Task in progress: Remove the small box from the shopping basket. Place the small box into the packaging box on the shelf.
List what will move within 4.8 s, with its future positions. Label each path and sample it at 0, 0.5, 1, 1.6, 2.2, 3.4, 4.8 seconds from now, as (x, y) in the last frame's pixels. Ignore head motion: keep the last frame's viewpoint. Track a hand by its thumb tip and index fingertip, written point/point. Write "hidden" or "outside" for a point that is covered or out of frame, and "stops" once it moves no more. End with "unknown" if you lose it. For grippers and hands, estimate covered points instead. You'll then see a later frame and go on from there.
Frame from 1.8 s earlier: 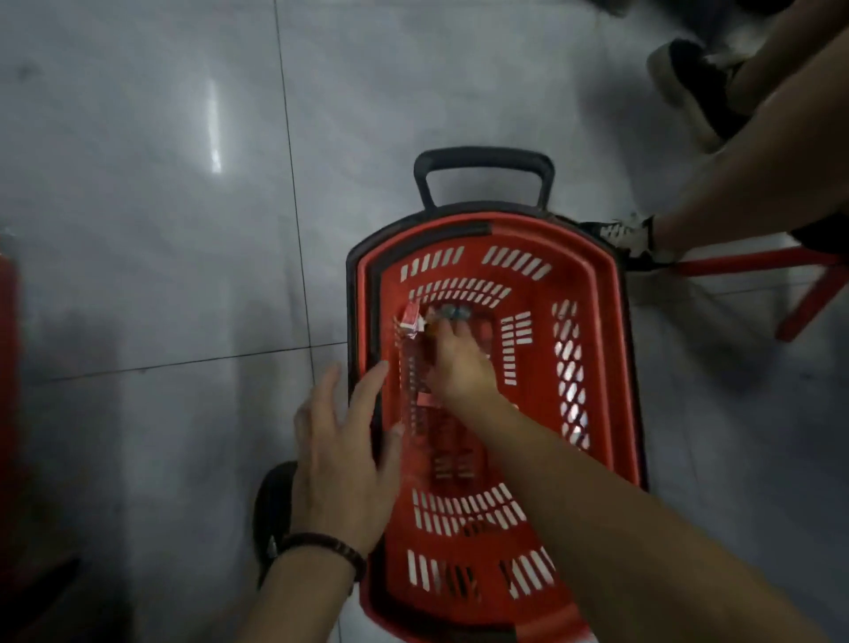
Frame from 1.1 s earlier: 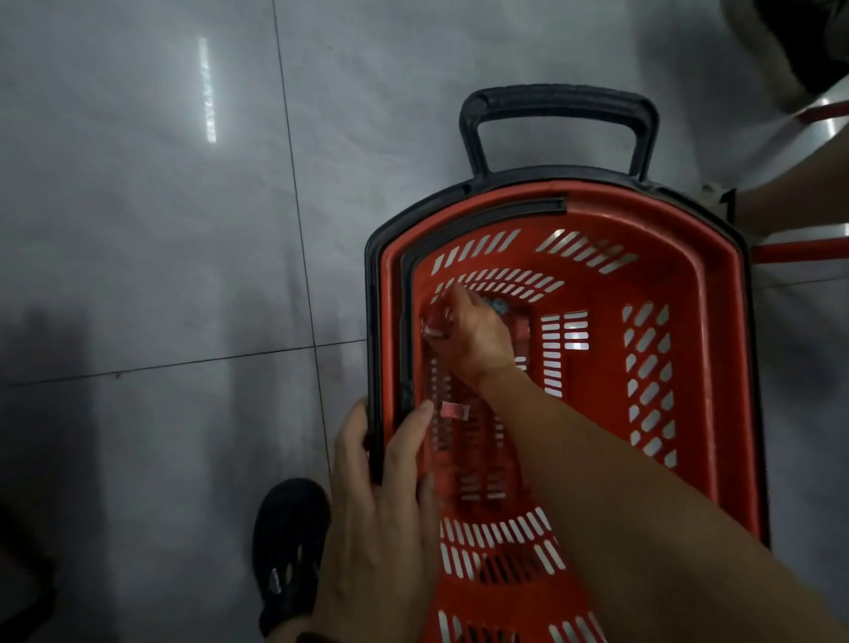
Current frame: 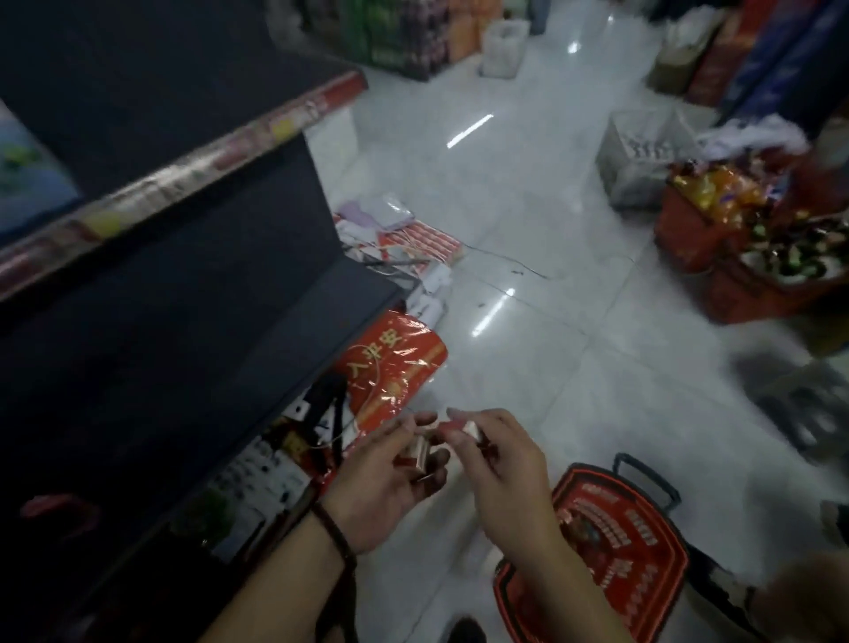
small red and white box: (460, 430) outside outside outside outside hidden hidden
small red and white box: (415, 455) outside outside outside outside outside outside
left hand: (417, 422)/(438, 423) outside outside outside outside outside outside
right hand: (454, 432)/(443, 422) outside outside outside outside outside outside

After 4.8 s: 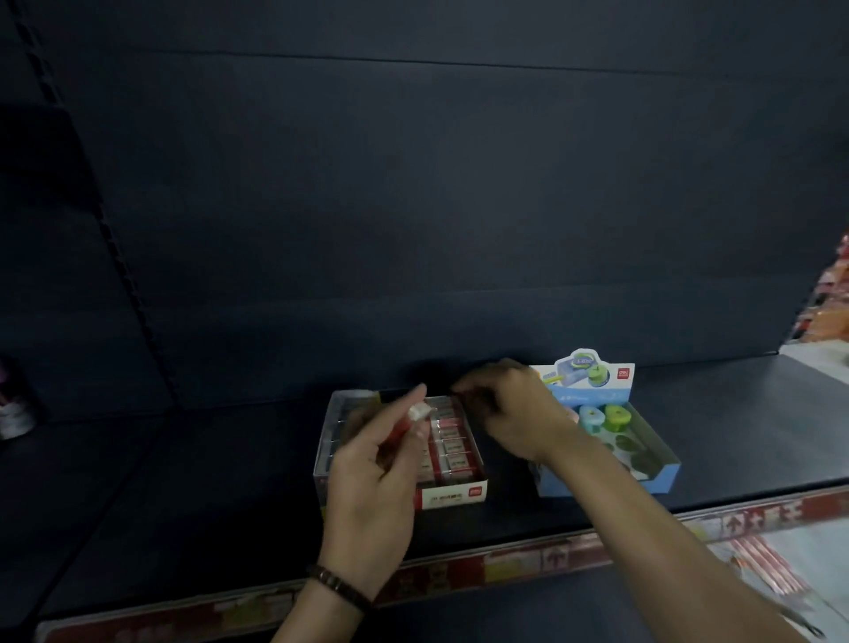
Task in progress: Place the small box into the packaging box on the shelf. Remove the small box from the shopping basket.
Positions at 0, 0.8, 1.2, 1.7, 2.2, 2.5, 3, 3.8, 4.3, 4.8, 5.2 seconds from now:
small red and white box: (413, 418) (433, 392) (419, 434) hidden hidden hidden hidden hidden hidden hidden hidden
left hand: (420, 426)/(427, 389) (429, 442)/(436, 436) (425, 472)/(433, 477) (432, 484)/(442, 471) outside outside outside outside outside outside outside
right hand: (477, 399)/(452, 389) (446, 403)/(444, 387) (438, 433)/(428, 438) (478, 416)/(448, 407) outside unknown

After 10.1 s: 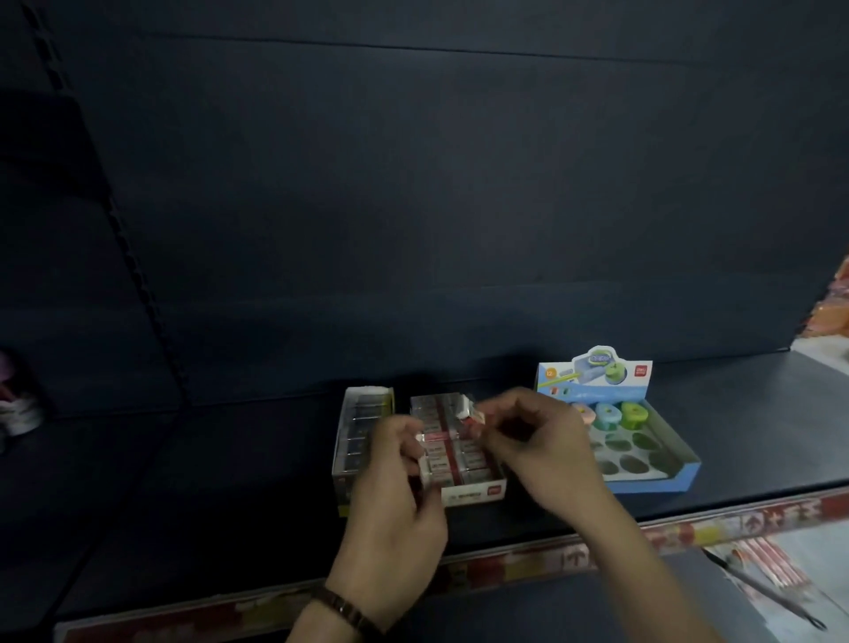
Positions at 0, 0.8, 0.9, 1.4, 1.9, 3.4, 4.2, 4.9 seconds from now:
small red and white box: (470, 415) (433, 454) (434, 455) hidden hidden hidden hidden hidden
small red and white box: hidden (402, 448) (398, 439) (437, 432) (450, 425) hidden hidden hidden
left hand: (428, 490)/(434, 430) (416, 465)/(410, 438) (412, 459)/(411, 434) (433, 449)/(427, 412) (459, 443)/(454, 416) (555, 596)/(565, 592) unknown
right hand: (475, 431)/(479, 417) (442, 444)/(427, 440) (447, 443)/(427, 439) (452, 443)/(451, 426) (490, 437)/(485, 415) (604, 514)/(585, 501) unknown

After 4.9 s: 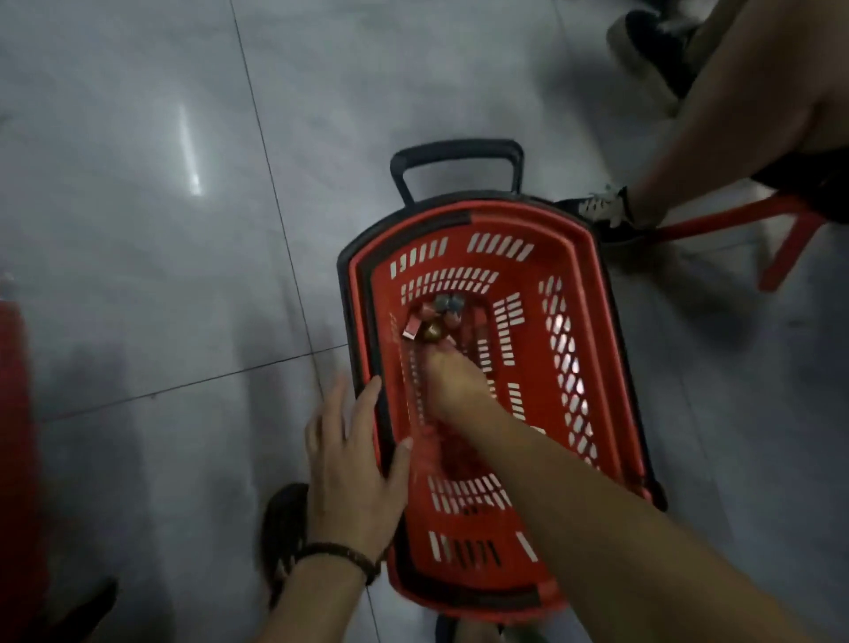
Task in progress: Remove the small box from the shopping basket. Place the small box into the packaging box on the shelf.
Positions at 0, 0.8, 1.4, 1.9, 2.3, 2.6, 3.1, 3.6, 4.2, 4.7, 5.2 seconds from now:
small red and white box: hidden hidden (431, 391) (425, 373) (428, 397) (449, 491) hidden hidden hidden hidden hidden
left hand: (410, 437)/(376, 371) (401, 416)/(378, 368) (385, 390)/(366, 370) (390, 390)/(373, 367) (394, 392)/(366, 366) (319, 461)/(395, 445) unknown
right hand: (431, 376)/(424, 356) (445, 359)/(453, 343) (441, 394)/(447, 386) (429, 379)/(425, 365) (423, 409)/(432, 400) (385, 542)/(406, 464) unknown

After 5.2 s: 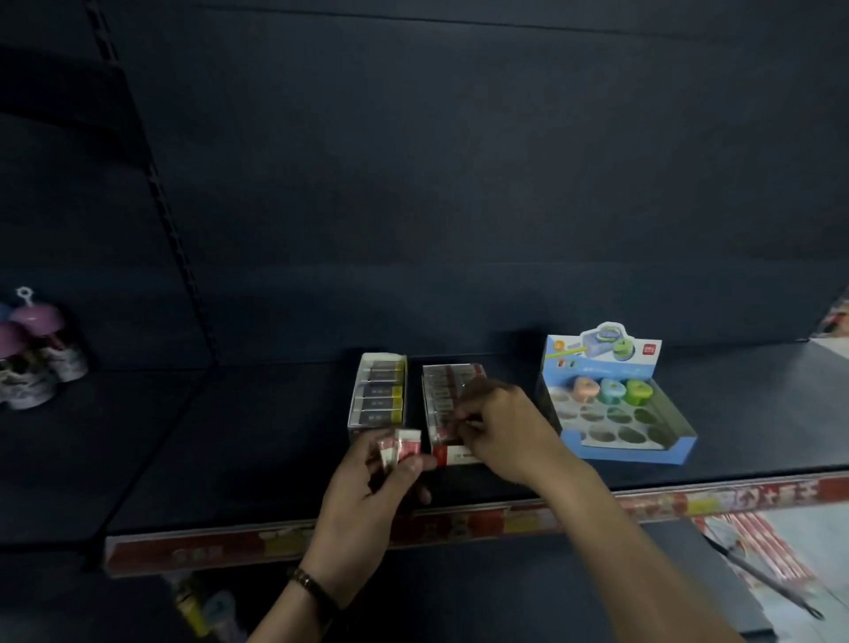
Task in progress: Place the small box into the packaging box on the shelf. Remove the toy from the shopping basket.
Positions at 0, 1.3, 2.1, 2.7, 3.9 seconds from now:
small red and white box: (407, 445) (494, 393) hidden hidden hidden
small red and white box: (389, 452) (437, 446) (435, 420) (452, 430) hidden
left hand: (414, 457)/(414, 440) (439, 448)/(455, 392) (415, 424)/(421, 403) (437, 449)/(445, 433) outside
right hand: (458, 422)/(447, 425) (496, 406)/(494, 392) (492, 409)/(475, 391) (477, 429)/(468, 422) outside

